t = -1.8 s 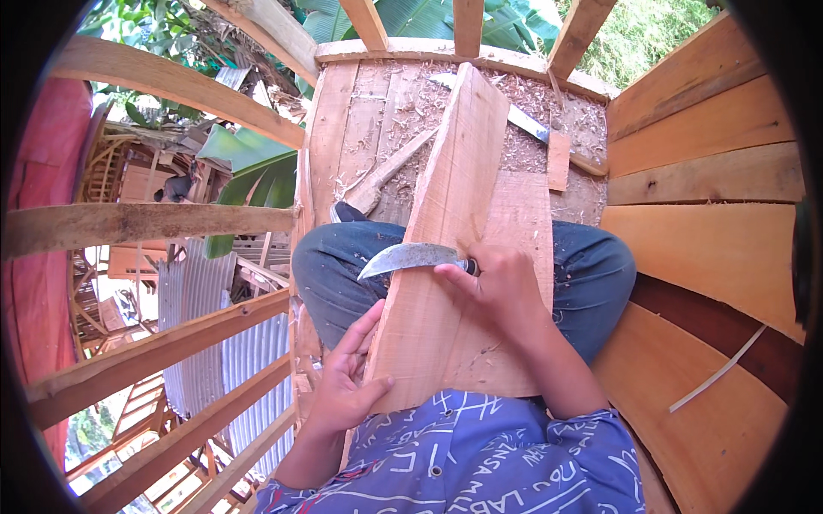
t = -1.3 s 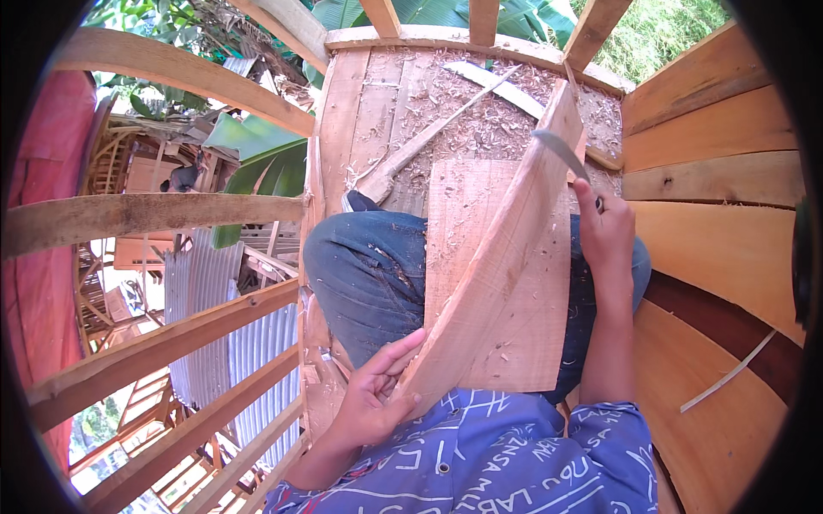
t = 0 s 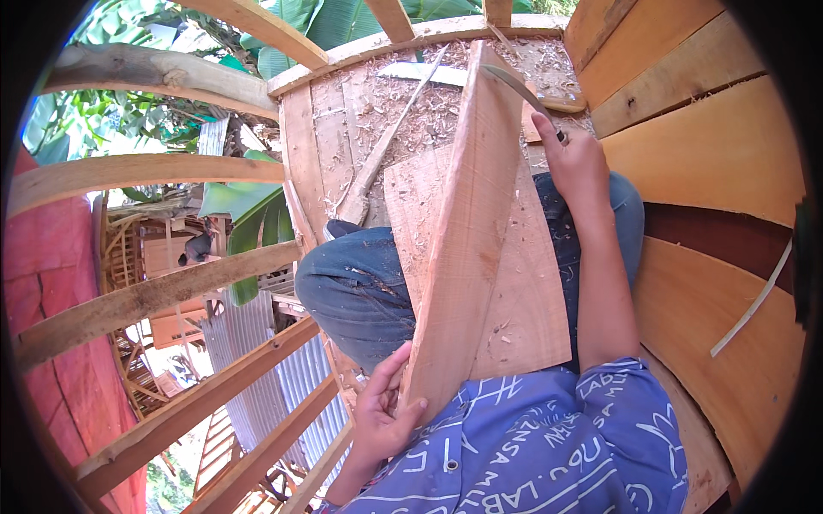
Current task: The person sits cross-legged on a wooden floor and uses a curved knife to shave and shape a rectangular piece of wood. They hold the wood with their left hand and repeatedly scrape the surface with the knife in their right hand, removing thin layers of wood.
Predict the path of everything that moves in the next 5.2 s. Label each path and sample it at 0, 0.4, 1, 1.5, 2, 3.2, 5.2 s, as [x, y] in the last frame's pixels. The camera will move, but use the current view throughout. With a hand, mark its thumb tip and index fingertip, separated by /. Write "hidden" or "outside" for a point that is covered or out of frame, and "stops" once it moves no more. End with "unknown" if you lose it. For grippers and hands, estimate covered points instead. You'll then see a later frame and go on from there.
long wooden plank: [469, 225] [468, 224] [458, 223] [444, 239] [453, 230] [458, 228] [460, 253]
curved knife: [525, 94] [496, 140] [517, 118] [526, 110] [510, 131] [523, 274] [543, 260]
left hand: [432, 404]/[403, 343] [431, 400]/[403, 344] [404, 397]/[372, 328] [418, 393]/[437, 344] [417, 349]/[375, 307] [403, 282]/[403, 296] [400, 284]/[406, 297]
right hand: [524, 125]/[555, 163] [504, 155]/[537, 184] [525, 133]/[545, 164] [532, 138]/[541, 157] [514, 160]/[521, 160] [522, 283]/[561, 277] [548, 270]/[603, 281]

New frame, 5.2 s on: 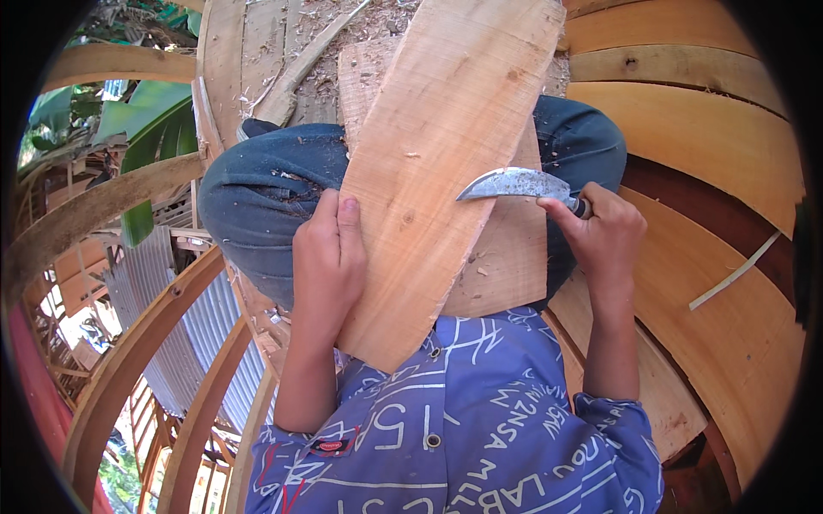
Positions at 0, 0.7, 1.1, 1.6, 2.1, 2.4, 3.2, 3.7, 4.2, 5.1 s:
long wooden plank: [432, 161] [443, 169] [430, 169] [444, 162] [420, 154] [436, 145] [435, 130] [405, 135] [411, 129] [394, 148]
curved knife: [530, 185] [627, 119] [512, 195] [629, 99] [520, 147] [658, 75] [517, 175] [516, 101] [627, 53] hidden
left hand: [347, 197]/[350, 216] [345, 203]/[350, 222] [343, 201]/[351, 217] [344, 207]/[356, 215] [337, 205]/[353, 205] [341, 211]/[355, 218] [338, 209]/[354, 211] [337, 204]/[347, 214] [352, 208]/[350, 216] [346, 265]/[308, 275]
right hand: [538, 198]/[594, 221] [621, 142]/[634, 187] [516, 210]/[577, 223] [616, 124]/[640, 171] [538, 150]/[597, 177] [642, 88]/[657, 142] [521, 191]/[580, 191] [519, 114]/[579, 124] [627, 69]/[637, 128] unknown

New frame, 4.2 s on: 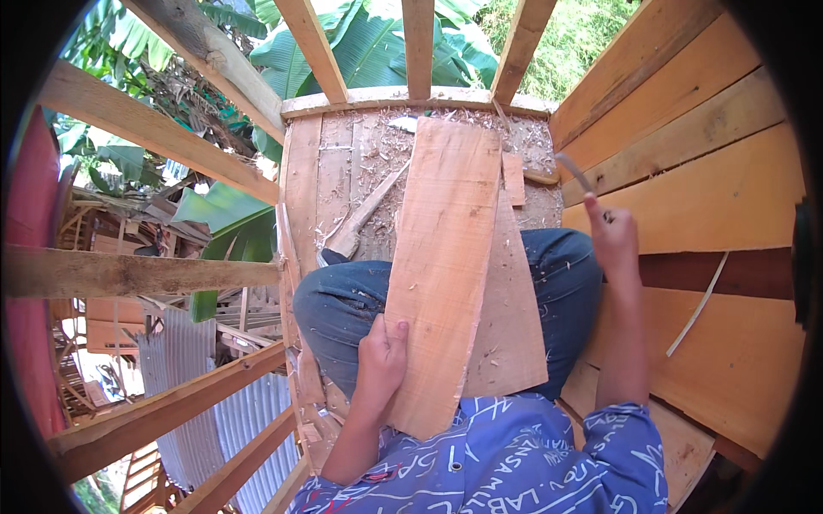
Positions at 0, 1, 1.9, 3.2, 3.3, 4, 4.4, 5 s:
long wooden plank: [442, 267] [432, 278] [449, 256] [445, 251] [449, 249] [434, 246] [446, 248] [461, 251]
curved knife: [583, 182] hidden [449, 287] [496, 229] [465, 269] [538, 164] [449, 273] [495, 214]
left hand: [402, 319]/[399, 327] [401, 347]/[376, 351] [431, 387]/[418, 343] [423, 377]/[411, 344] [426, 376]/[414, 343] [418, 370]/[407, 340] [431, 375]/[418, 341] [448, 379]/[430, 332]

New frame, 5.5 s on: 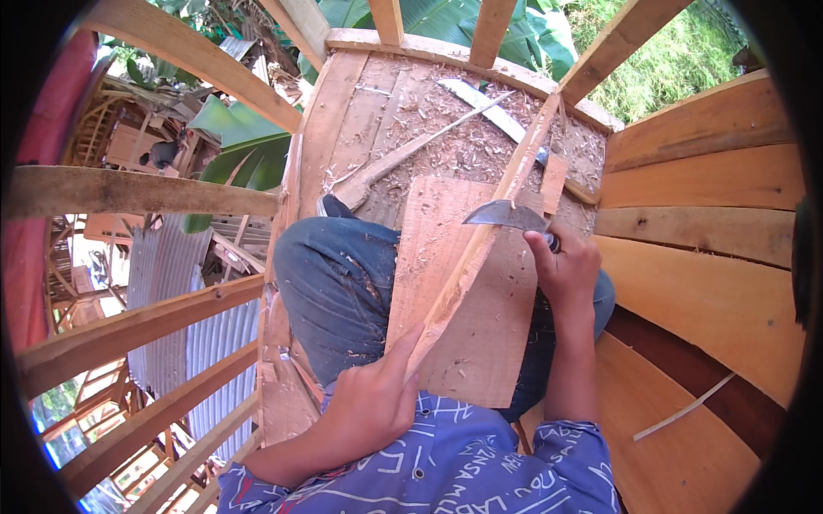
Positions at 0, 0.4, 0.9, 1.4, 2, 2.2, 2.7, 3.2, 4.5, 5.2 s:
long wooden plank: [480, 247] [476, 243] [484, 241] [471, 238] [455, 265] [466, 287] [446, 279] [453, 274] [444, 285] [445, 287]
curved knife: [517, 218] [511, 213] [576, 170] [545, 211] [542, 207] [563, 215] [485, 269] [584, 239] [518, 247] [451, 299]
left hand: [412, 382]/[411, 325] [413, 379]/[412, 321] [414, 377]/[414, 319] [399, 367]/[398, 319] [349, 384]/[360, 343] [328, 376]/[343, 342] [320, 362]/[325, 337] [317, 358]/[317, 337] [316, 354]/[304, 336] [315, 350]/[302, 333]
right hand: [515, 235]/[541, 253] [506, 246]/[526, 262] [568, 198]/[574, 221] [532, 254]/[542, 244] [537, 271]/[542, 250] [556, 275]/[556, 250] [516, 313]/[527, 289] [540, 309]/[554, 283] [539, 307]/[545, 277] [512, 326]/[517, 297]

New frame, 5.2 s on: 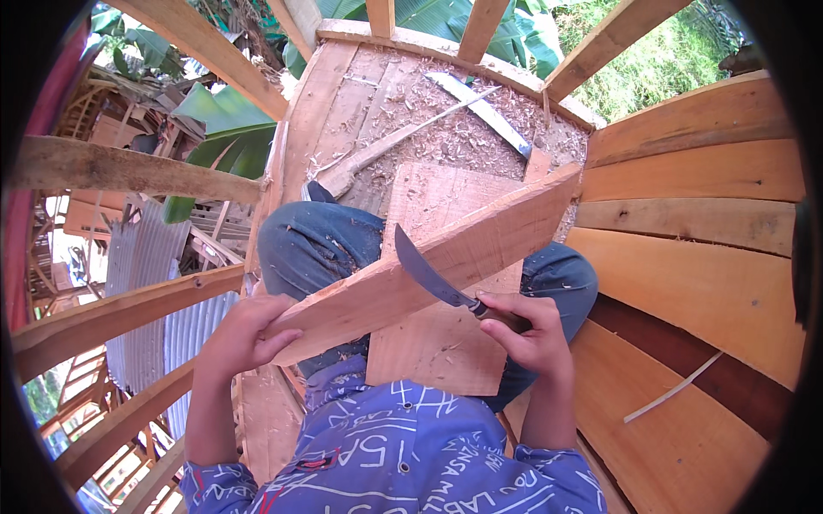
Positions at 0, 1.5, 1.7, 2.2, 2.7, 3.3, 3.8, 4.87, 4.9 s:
long wooden plank: [431, 272] [431, 276] [428, 275] [423, 276] [423, 278] [419, 278] [416, 279] [413, 285] [412, 285]
curved knife: [438, 283] [529, 223] [494, 240] [463, 253] [505, 233] [487, 239] [434, 267] [430, 273] [430, 274]
right hand: [501, 310]/[505, 280] [511, 301]/[522, 270] [505, 304]/[515, 273] [494, 304]/[504, 275] [494, 306]/[501, 277] [498, 300]/[506, 270] [470, 316]/[473, 290] [478, 320]/[483, 291] [472, 325]/[474, 296]

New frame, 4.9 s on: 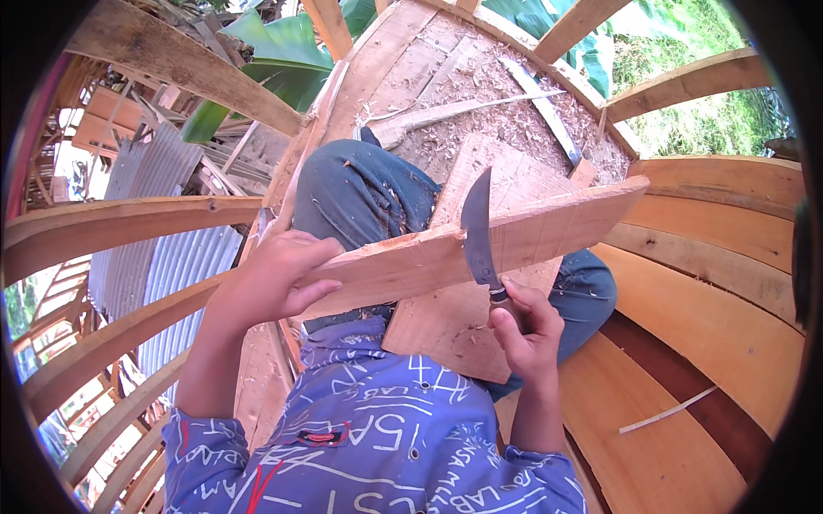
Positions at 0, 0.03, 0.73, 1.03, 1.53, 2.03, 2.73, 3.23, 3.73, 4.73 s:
curved knife: [480, 247] [479, 247] [557, 228] [575, 228] [559, 233] [515, 238] [496, 242] [555, 232] [422, 276] [580, 232]
right hand: [516, 304]/[528, 276] [509, 308]/[518, 280] [521, 298]/[535, 269] [527, 293]/[544, 269] [530, 296]/[545, 271] [510, 309]/[520, 285] [515, 307]/[526, 282] [510, 309]/[521, 286] [477, 327]/[482, 300] [515, 305]/[528, 282]

